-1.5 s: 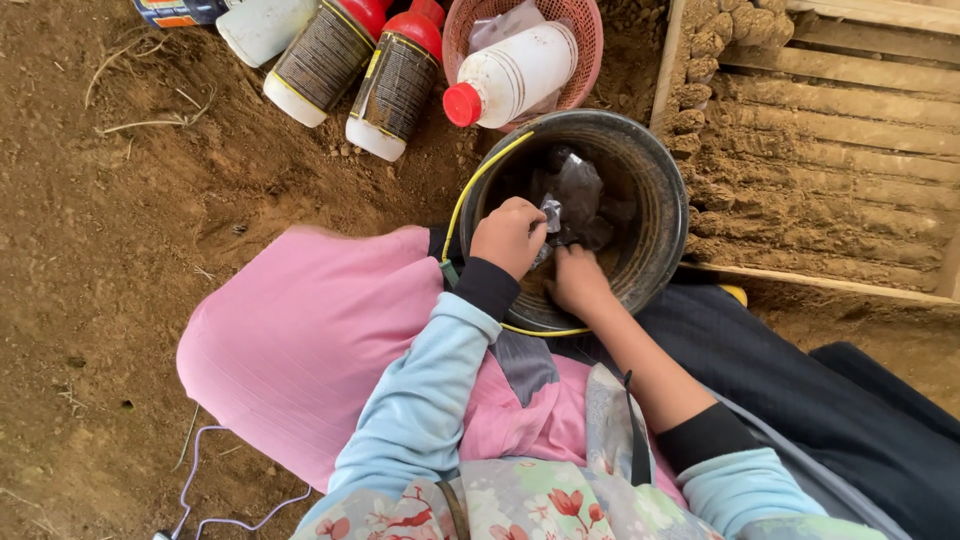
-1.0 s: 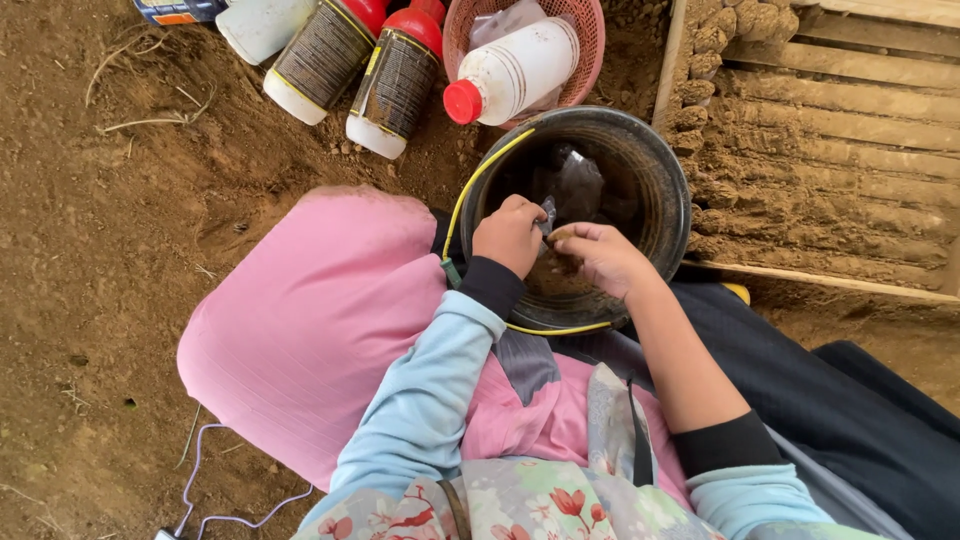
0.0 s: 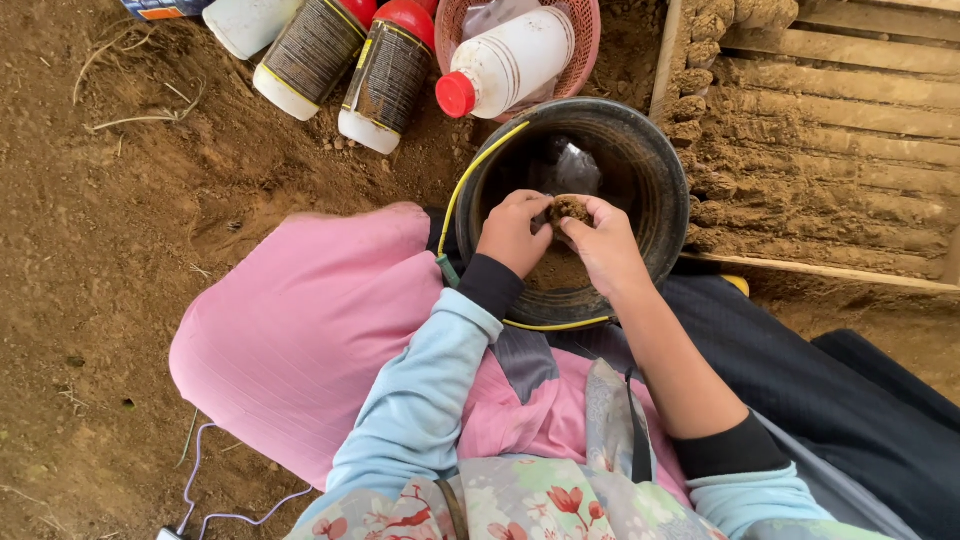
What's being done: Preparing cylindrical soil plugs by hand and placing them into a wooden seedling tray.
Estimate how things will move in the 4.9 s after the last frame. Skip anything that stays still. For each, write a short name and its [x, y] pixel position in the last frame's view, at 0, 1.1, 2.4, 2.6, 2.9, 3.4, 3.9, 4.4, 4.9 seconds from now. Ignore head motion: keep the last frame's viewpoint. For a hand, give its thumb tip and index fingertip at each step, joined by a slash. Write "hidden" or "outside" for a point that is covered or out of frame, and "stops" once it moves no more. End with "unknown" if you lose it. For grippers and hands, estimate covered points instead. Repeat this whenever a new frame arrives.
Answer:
left hand: [544, 224]/[551, 198] [547, 219]/[553, 193] [551, 220]/[560, 193] [554, 221]/[561, 194] [549, 217]/[558, 188] [553, 220]/[562, 190] [554, 219]/[561, 188] [551, 213]/[560, 187] [557, 232]/[566, 182]
right hand: [558, 222]/[558, 197] [568, 263]/[577, 251] [569, 228]/[562, 201] [571, 228]/[560, 197] [606, 222]/[582, 212] [529, 271]/[529, 257] [572, 211]/[574, 207] [580, 208]/[577, 202] [587, 218]/[583, 213]

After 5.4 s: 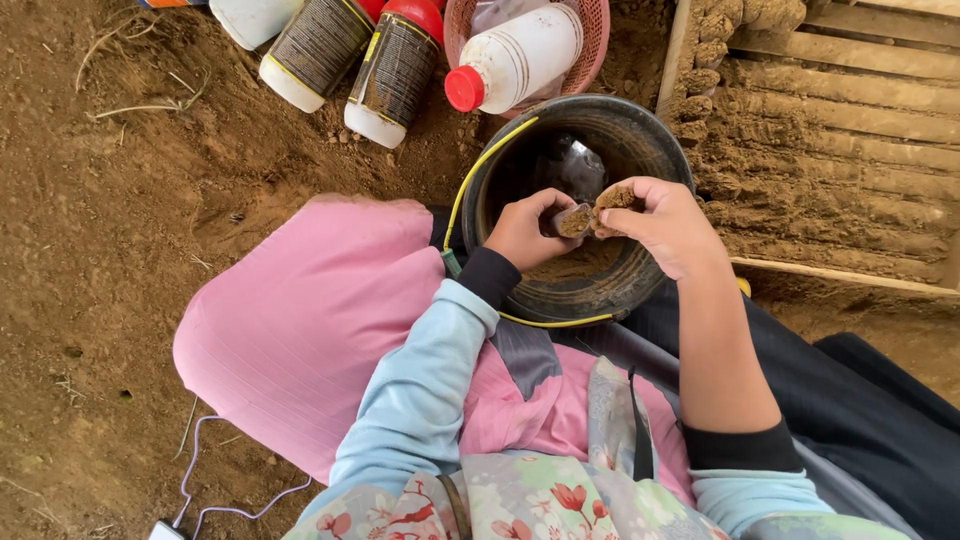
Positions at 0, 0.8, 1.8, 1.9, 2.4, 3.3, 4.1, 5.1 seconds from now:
small clear plastic soil plug sleeve: [571, 222] [568, 225] [564, 220] [565, 219] [568, 218] [551, 207] [552, 215] [534, 214]
left hand: [576, 240]/[574, 214] [574, 232]/[576, 214] [572, 232]/[574, 204] [570, 231]/[573, 201] [572, 229]/[577, 195] [553, 226]/[558, 187] [559, 228]/[564, 192] [556, 231]/[533, 167]
right hand: [606, 219]/[601, 200] [590, 232]/[584, 207] [606, 246]/[575, 226] [612, 245]/[573, 226] [620, 245]/[575, 224] [564, 240]/[557, 237] [615, 172]/[596, 193] [533, 248]/[537, 195]

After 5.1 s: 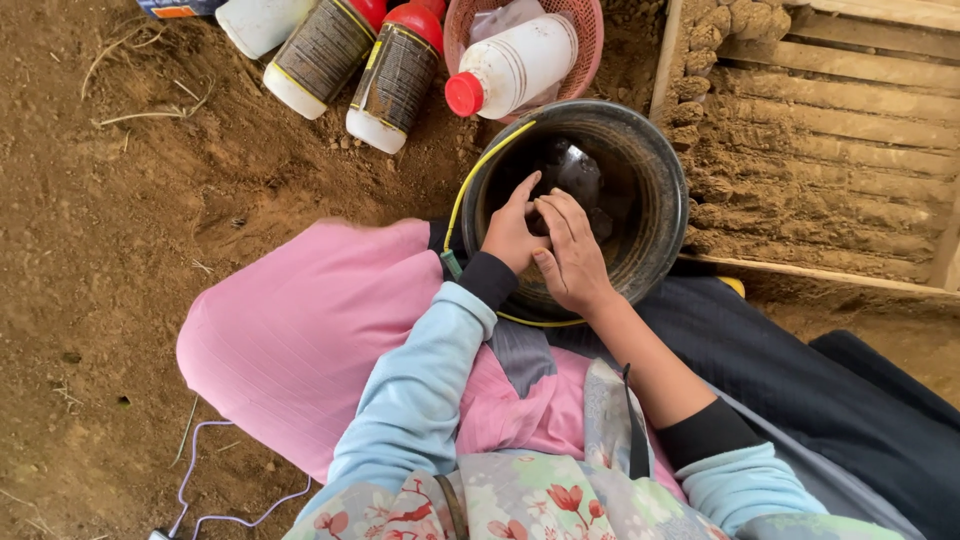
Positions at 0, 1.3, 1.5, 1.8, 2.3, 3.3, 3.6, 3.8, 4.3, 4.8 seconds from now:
small clear plastic soil plug sleeve: [537, 219] [656, 204] [723, 196] [684, 237] [665, 256] [659, 265] stops
left hand: [559, 236]/[536, 174] [570, 246]/[570, 189] [566, 253]/[574, 198] [573, 250]/[579, 201] [569, 254]/[574, 209] [559, 252]/[566, 206] [558, 250]/[566, 208] [559, 251]/[567, 210] [556, 258]/[563, 217] [556, 255]/[562, 220]
right hand: [535, 251]/[539, 199] [657, 223]/[643, 188] [717, 219]/[722, 182] [677, 251]/[684, 230] [661, 270]/[663, 244] [677, 281]/[661, 255] [674, 277]/[660, 257] [675, 280]/[660, 249] [655, 273]/[654, 256] [670, 267]/[662, 254]

